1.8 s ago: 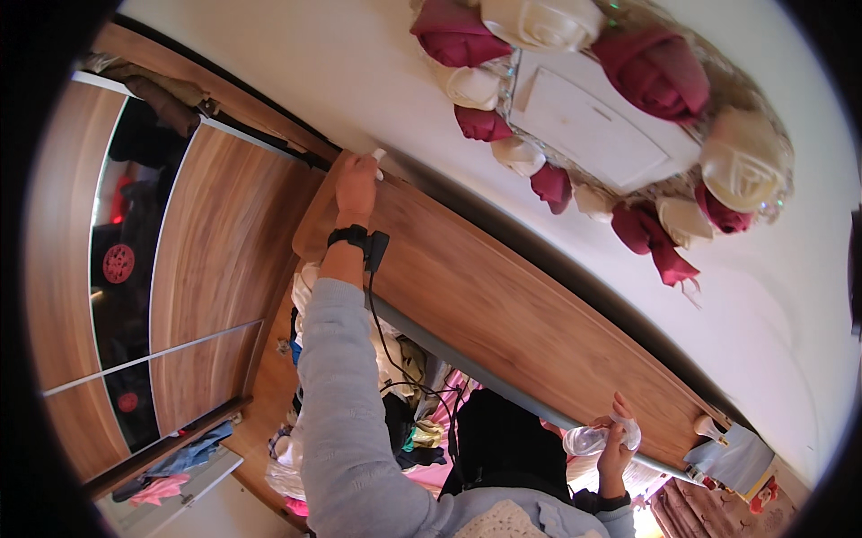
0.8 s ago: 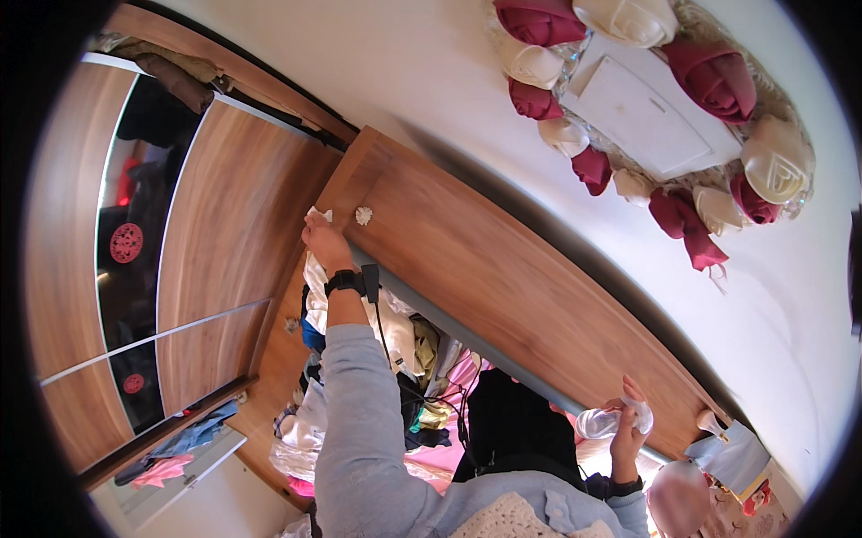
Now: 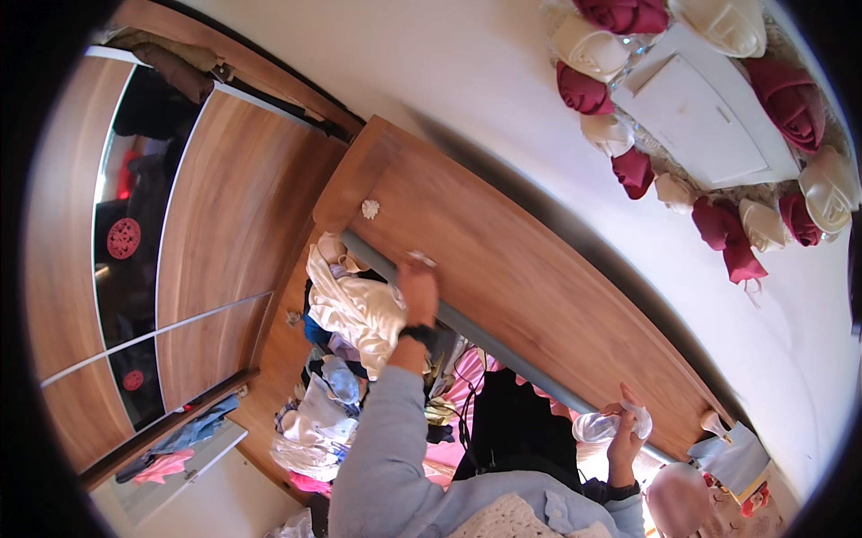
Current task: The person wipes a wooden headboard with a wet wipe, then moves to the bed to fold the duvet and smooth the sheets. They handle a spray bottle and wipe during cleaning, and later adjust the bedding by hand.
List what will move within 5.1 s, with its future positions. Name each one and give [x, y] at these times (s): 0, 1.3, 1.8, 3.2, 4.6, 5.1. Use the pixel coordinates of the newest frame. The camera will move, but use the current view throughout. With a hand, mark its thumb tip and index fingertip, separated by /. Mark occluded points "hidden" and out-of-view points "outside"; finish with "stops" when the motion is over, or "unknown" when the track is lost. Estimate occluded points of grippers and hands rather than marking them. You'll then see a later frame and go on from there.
white wet wipe: [422, 258] [406, 156] [545, 253] [680, 389] [664, 439] [680, 438]
clear spray bottle with white trigger: [607, 425] [606, 418] [600, 431] [674, 508] hidden [662, 521]
left hand: [418, 261]/[419, 255] [414, 162]/[415, 158] [539, 264]/[539, 255] [674, 395]/[682, 389] [658, 444]/[663, 442] [673, 443]/[678, 442]
right hand: [630, 412]/[625, 393] [627, 406]/[622, 391] [618, 419]/[616, 402] [681, 504]/[680, 493] unknown

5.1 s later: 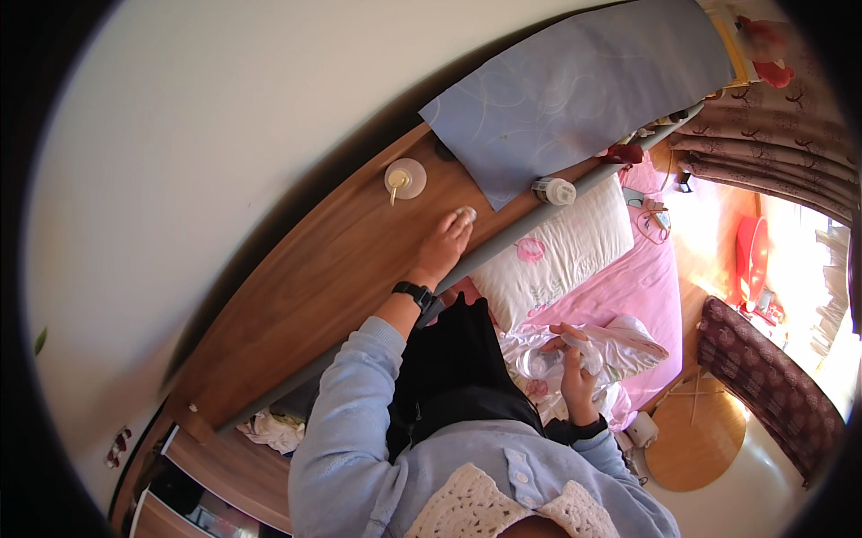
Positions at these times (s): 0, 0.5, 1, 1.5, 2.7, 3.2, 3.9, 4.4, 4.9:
white wet wipe: [467, 213] [495, 204] [494, 224] [431, 255] [418, 266] [404, 285] [436, 256] [330, 270] [281, 341]
clear spray bottle with white trigger: [559, 359] [560, 359] [549, 355] [549, 355] [563, 350] [560, 349] [519, 372] [472, 383] [440, 389]
left hand: [466, 230]/[474, 217] [490, 207]/[498, 199] [489, 243]/[499, 235] [425, 259]/[427, 249] [421, 280]/[424, 270] [408, 296]/[417, 282] [444, 273]/[442, 266] [337, 292]/[338, 287] [248, 334]/[248, 328]
right hand: [572, 347]/[563, 324] [574, 348]/[564, 324] [567, 345]/[556, 319] [565, 341]/[554, 317] [580, 337]/[568, 313] [580, 335]/[567, 310] [539, 361]/[532, 332] [483, 368]/[477, 340] [446, 379]/[447, 345]

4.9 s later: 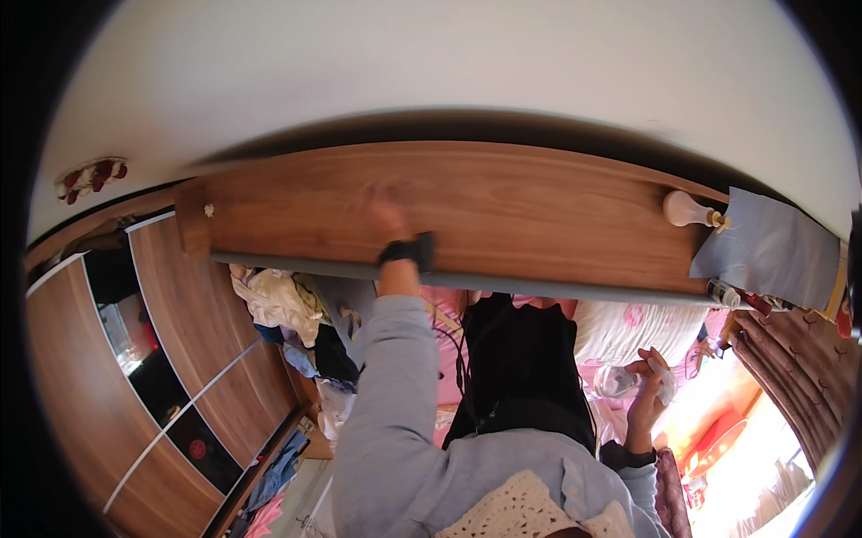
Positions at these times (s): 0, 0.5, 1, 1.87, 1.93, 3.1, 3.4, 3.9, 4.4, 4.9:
white wet wipe: [423, 224] [313, 245] [316, 245] [343, 168] [371, 166] [603, 260] [540, 187] [572, 264] [390, 149] [657, 166]
clear spray bottle with white trigger: [628, 381] [599, 356] [526, 362] [545, 363] [553, 364] [658, 390] [662, 394] [659, 403] [656, 401] [666, 409]
left hand: [389, 188]/[394, 182] [315, 244]/[315, 245] [326, 244]/[334, 243] [347, 170]/[343, 163] [384, 171]/[380, 162] [608, 271]/[602, 263] [550, 188]/[545, 196] [571, 281]/[573, 273] [390, 146]/[385, 148] [664, 188]/[665, 181]
right hand: [659, 374]/[653, 348] [631, 350]/[629, 319] [548, 354]/[558, 315] [572, 358]/[574, 328] [580, 360]/[581, 330] [681, 390]/[674, 366] [687, 395]/[678, 371] [684, 402]/[677, 376] [682, 399]/[675, 372] [693, 413]/[687, 384]

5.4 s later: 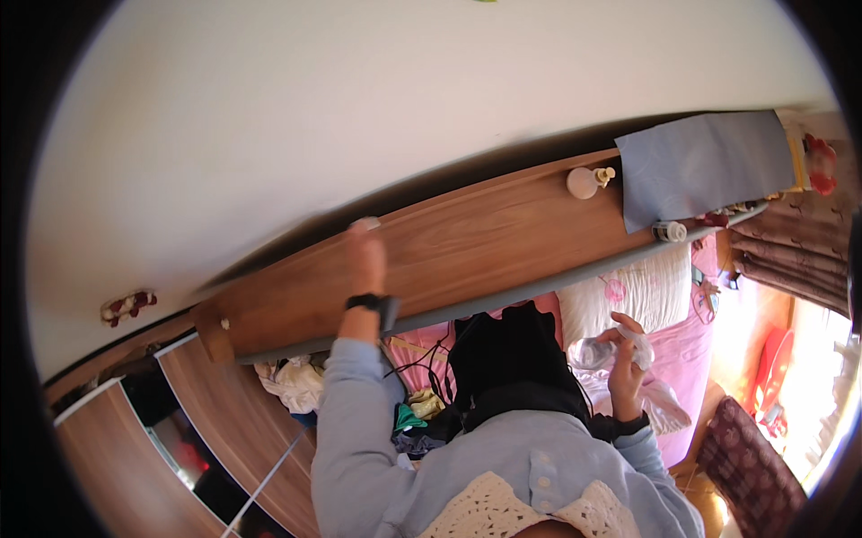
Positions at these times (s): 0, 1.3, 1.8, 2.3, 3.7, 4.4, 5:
white wet wipe: [368, 222] [634, 240] [623, 243] [513, 275] [592, 287] [754, 314] [798, 350]
clear spray bottle with white trigger: [605, 352] [634, 380] [635, 381] [613, 390] [616, 497] [688, 502] [751, 488]
left hand: [367, 231]/[373, 229] [633, 250]/[634, 247] [621, 253]/[623, 249] [509, 286]/[515, 279] [589, 290]/[587, 286] [752, 316]/[754, 313] [797, 352]/[798, 349]
right hand: [630, 338]/[619, 316] [657, 378]/[650, 363] [655, 379]/[649, 365] [632, 385]/[627, 365] [633, 494]/[640, 483] [696, 501]/[700, 494] [752, 496]/[753, 489]

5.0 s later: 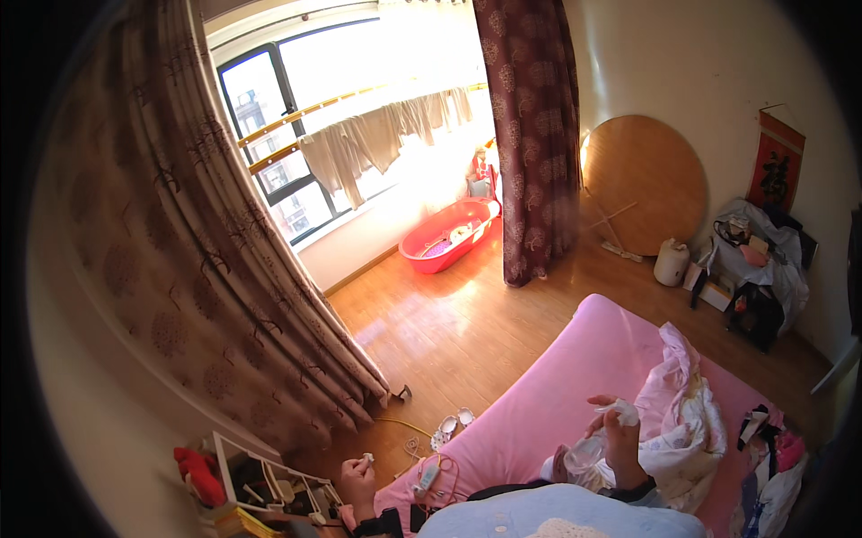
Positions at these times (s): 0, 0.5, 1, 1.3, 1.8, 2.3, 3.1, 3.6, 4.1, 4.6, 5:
white wet wipe: [366, 460] [411, 317] [464, 255] [517, 250] [541, 307] [511, 316] [520, 331] [529, 361] [493, 402] [489, 391] [485, 363]
clear spray bottle with white trigger: [597, 440] [585, 324] [624, 339] [615, 388] [470, 434] [449, 421] [404, 430] [372, 398] [365, 379] [361, 376] [362, 368]
left hand: [369, 462]/[366, 459] [410, 323]/[412, 314] [460, 258]/[465, 252] [511, 251]/[520, 248] [538, 305]/[544, 307] [510, 317]/[517, 317] [517, 329]/[524, 332] [528, 358]/[533, 364] [498, 399]/[493, 405] [489, 391]/[493, 397] [486, 364]/[487, 367]
right hand: [612, 409]/[597, 402] [604, 305]/[596, 303] [653, 322]/[651, 327] [643, 385]/[647, 391] [473, 456]/[483, 462] [460, 435]/[467, 438] [401, 443]/[406, 451] [356, 403]/[360, 414] [349, 381]/[350, 392] [347, 381]/[349, 391] [354, 376]/[359, 385]

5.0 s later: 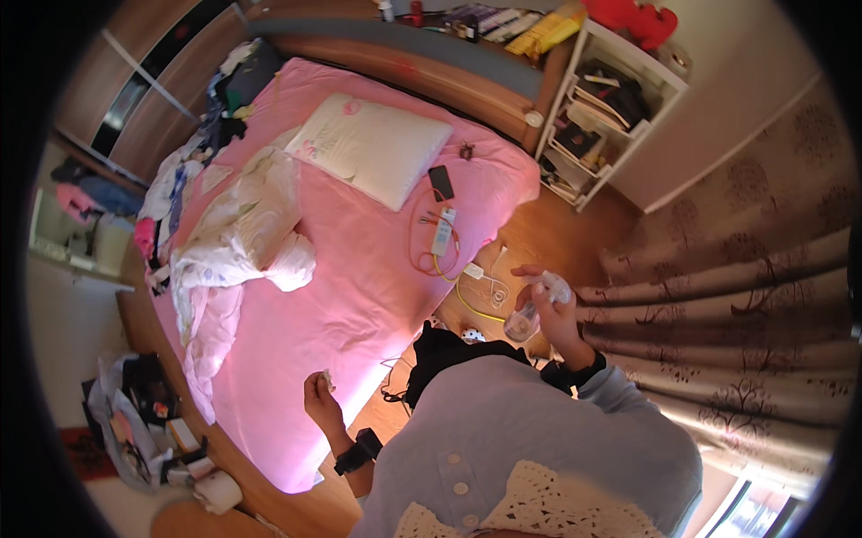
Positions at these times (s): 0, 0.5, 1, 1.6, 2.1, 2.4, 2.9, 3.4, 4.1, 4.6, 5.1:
white wet wipe: [326, 381] [320, 467] [304, 537] outside outside outside [167, 504] [145, 472] [140, 455] [145, 459] [146, 460]
clear spray bottle with white trigger: [531, 312] [428, 363] [299, 505] outside outside outside [154, 485] [131, 457] [121, 444] [135, 449] [135, 448]
left hand: [320, 377]/[323, 374] [320, 468]/[320, 464] outside outside outside outside [168, 504]/[165, 502] [147, 473]/[144, 471] [140, 453]/[139, 454] [144, 455]/[145, 458] [145, 457]/[146, 459]
right hand: [538, 283]/[524, 272] [410, 347]/[395, 342] [278, 504]/[273, 499] outside outside [200, 534]/[200, 532] [149, 479]/[148, 476] [126, 451]/[127, 449] [122, 449]/[118, 444] [138, 450]/[134, 446] [138, 443]/[132, 439]

